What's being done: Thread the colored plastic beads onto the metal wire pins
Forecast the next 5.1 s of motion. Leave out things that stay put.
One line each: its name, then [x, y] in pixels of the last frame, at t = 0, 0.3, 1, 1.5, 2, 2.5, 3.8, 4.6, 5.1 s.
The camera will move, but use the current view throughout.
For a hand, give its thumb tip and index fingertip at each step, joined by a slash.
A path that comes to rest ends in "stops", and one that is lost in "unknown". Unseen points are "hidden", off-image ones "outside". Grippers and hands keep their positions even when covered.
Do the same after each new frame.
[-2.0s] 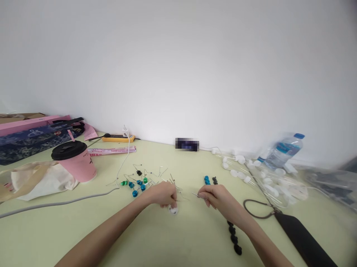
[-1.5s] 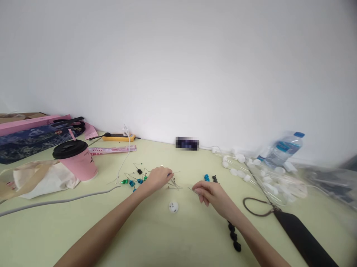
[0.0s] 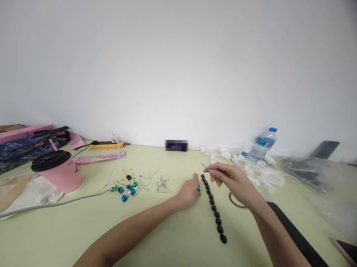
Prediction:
small metal hex key: [204, 165] [203, 167] [195, 171] [179, 182] [181, 182] [180, 182] hidden [180, 182] [179, 186]
green bead: [135, 184] [135, 184] [135, 183] [165, 181] [177, 184] [176, 182] [172, 194] hidden hidden
bent metal wire pin: hidden hidden [133, 176] [159, 173] [173, 173] [169, 168] [176, 174] stops
left hand: [199, 194]/[200, 180] [200, 193]/[197, 182] [133, 169]/[132, 171] [157, 160]/[154, 166] [173, 174]/[174, 174] [178, 184]/[178, 180] [178, 183]/[175, 194] [176, 180]/[179, 188] [175, 183]/[179, 189]
right hand: [212, 169]/[206, 174] [210, 170]/[205, 174] [201, 173]/[200, 181] [181, 186]/[180, 186] [178, 185]/[175, 188] [184, 182]/[183, 192] [183, 193]/[179, 194] [185, 181]/[185, 192] [184, 178]/[182, 194]

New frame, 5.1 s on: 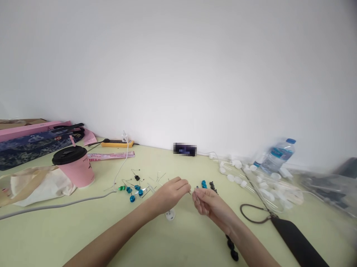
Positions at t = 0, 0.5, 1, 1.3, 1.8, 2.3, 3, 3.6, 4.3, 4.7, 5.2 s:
small metal hex key: [191, 194] [193, 191] [192, 191] [191, 191] [191, 192] [195, 191] [189, 191] [189, 193] [189, 195] [179, 201] [184, 190]
green bead: hidden hidden hidden hidden hidden hidden hidden [175, 193] hidden hidden [159, 195]
bent metal wire pin: [190, 181] [191, 183] [189, 178] [189, 178] [189, 179] [188, 175] [190, 183] [181, 174] [177, 199] [175, 199] hidden
left hand: [188, 190]/[191, 196] [186, 185]/[188, 193] [186, 187]/[186, 198] [185, 185]/[188, 191] [185, 183]/[187, 192] [185, 182]/[187, 192] [185, 185]/[188, 193] [183, 186]/[181, 196] [172, 204]/[171, 214] [168, 203]/[172, 200] [163, 199]/[167, 189]
right hand: [197, 186]/[194, 203] [197, 185]/[190, 202] [193, 197]/[189, 198] [200, 182]/[191, 199] [201, 191]/[188, 194] [198, 189]/[191, 185] [192, 192]/[188, 204] [194, 196]/[193, 201] [194, 197]/[197, 207] [183, 196]/[182, 206] [188, 190]/[185, 199]

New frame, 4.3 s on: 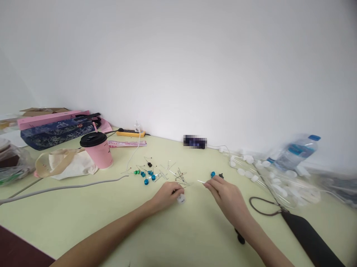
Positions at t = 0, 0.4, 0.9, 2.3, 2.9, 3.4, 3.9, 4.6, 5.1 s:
small metal hex key: [201, 182] [190, 187] [196, 178] [230, 174] [223, 170] [200, 176] [196, 177] [199, 176] [201, 175]
green bead: hidden hidden [172, 180] [217, 191] [217, 191] hidden hidden hidden hidden
blue bead: [153, 177] [153, 177] [153, 177] [153, 177] [153, 177] [181, 174] [196, 189] [197, 182] [192, 173]
bent metal wire pin: hidden hidden hidden hidden hidden [176, 166] [192, 180] [191, 176] [191, 162]
left hand: [183, 189]/[182, 198] [180, 188]/[183, 186] [175, 184]/[179, 176] [208, 191]/[208, 188] [152, 167]/[152, 169] [173, 155]/[171, 162] [191, 166]/[191, 173] [195, 175]/[195, 175] [194, 171]/[198, 172]
right hand: [206, 184]/[208, 193] [195, 183]/[193, 192] [200, 178]/[196, 186] [238, 177]/[233, 185] [230, 175]/[225, 182] [207, 179]/[203, 180] [199, 180]/[194, 184] [202, 178]/[197, 180] [206, 177]/[205, 182]

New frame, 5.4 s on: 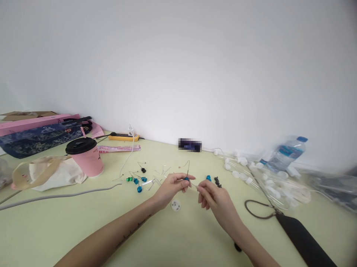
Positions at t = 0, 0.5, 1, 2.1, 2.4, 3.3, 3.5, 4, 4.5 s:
small metal hex key: [194, 185] [194, 187] [193, 189] [191, 192] [192, 186] stops
blue bead: [187, 180] [189, 184] [189, 186] [184, 187] [183, 187] [183, 189] [183, 189] hidden hidden
bent metal wire pin: [188, 167] [189, 171] [193, 175] [187, 172] [185, 171] [187, 173] [187, 174] [191, 182] [188, 192]
left hand: [191, 182]/[194, 180] [193, 186]/[195, 186] [193, 190]/[194, 189] [188, 190]/[195, 194] [190, 180]/[190, 188] [189, 181]/[190, 188] [190, 184]/[189, 192] [188, 182]/[189, 190] [188, 182]/[190, 189]
right hand: [200, 187]/[199, 197] [198, 188]/[198, 200] [197, 188]/[200, 200] [196, 186]/[194, 196] [199, 189]/[191, 188] [198, 184]/[192, 197] [195, 191]/[189, 192] [195, 188]/[191, 198] [197, 183]/[194, 198]

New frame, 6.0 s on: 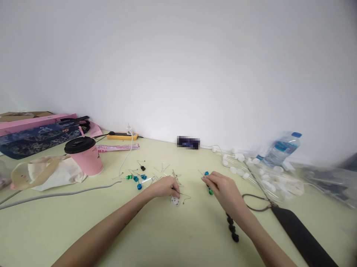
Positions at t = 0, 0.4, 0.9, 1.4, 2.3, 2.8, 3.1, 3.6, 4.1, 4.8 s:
small metal hex key: [201, 174] [188, 186] [185, 184] [227, 157] [229, 167] [220, 172] [215, 175] [202, 183] [190, 188] [191, 185]
blue bead: hidden hidden [174, 169] [210, 203] [217, 197] [213, 196] [213, 196] hidden hidden hidden
blue bead: [139, 186] [139, 186] [139, 186] [139, 186] [139, 186] [139, 186] [139, 186] [155, 175] [183, 185] [186, 184]
bent metal wire pin: [186, 197] [187, 188] [186, 186] [187, 184] [187, 184] [187, 184] [187, 184] [187, 184] hidden hidden
bent metal wire pin: hidden hidden hidden hidden hidden hidden hidden [157, 172] [183, 178] [188, 171]
left hand: [180, 196]/[180, 198] [183, 191]/[183, 194] [178, 176]/[181, 172] [207, 206]/[208, 206] [217, 200]/[212, 201] [153, 164]/[158, 166] [136, 174]/[143, 174] [159, 170]/[159, 175] [182, 172]/[184, 179] [189, 188]/[191, 186]
right hand: [205, 178]/[209, 190] [194, 187]/[196, 200] [191, 181]/[190, 192] [237, 161]/[229, 169] [239, 170]/[231, 183] [229, 174]/[225, 183] [221, 176]/[219, 187] [209, 182]/[208, 193] [194, 187]/[194, 197] [195, 186]/[194, 196]

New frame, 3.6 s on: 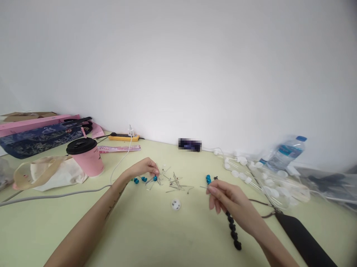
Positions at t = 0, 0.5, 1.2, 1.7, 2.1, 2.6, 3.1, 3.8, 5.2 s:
small metal hex key: [204, 188] [190, 192] [192, 189] [191, 190] [191, 192] [193, 191] [189, 191] [188, 194] [192, 189]
blue bead: [155, 178] [184, 189] [186, 188] [185, 189] [184, 194] [183, 192] [180, 193] [177, 194] [181, 188]
bent metal wire pin: [158, 175] [184, 181] [189, 174] [189, 176] [188, 176] [185, 174] [185, 176] [185, 179] [183, 172]
left hand: [160, 172]/[160, 177] [183, 175]/[184, 182] [190, 192]/[192, 190] [193, 198]/[186, 189] [191, 189]/[186, 190] [190, 188]/[189, 195] [189, 188]/[187, 196] [187, 189]/[184, 197] [188, 184]/[187, 191]
right hand: [211, 186]/[210, 198] [195, 191]/[195, 202] [196, 190]/[195, 200] [195, 192]/[194, 203] [195, 192]/[193, 201] [197, 189]/[193, 196] [194, 195]/[190, 197] [193, 195]/[187, 187] [197, 189]/[189, 191]

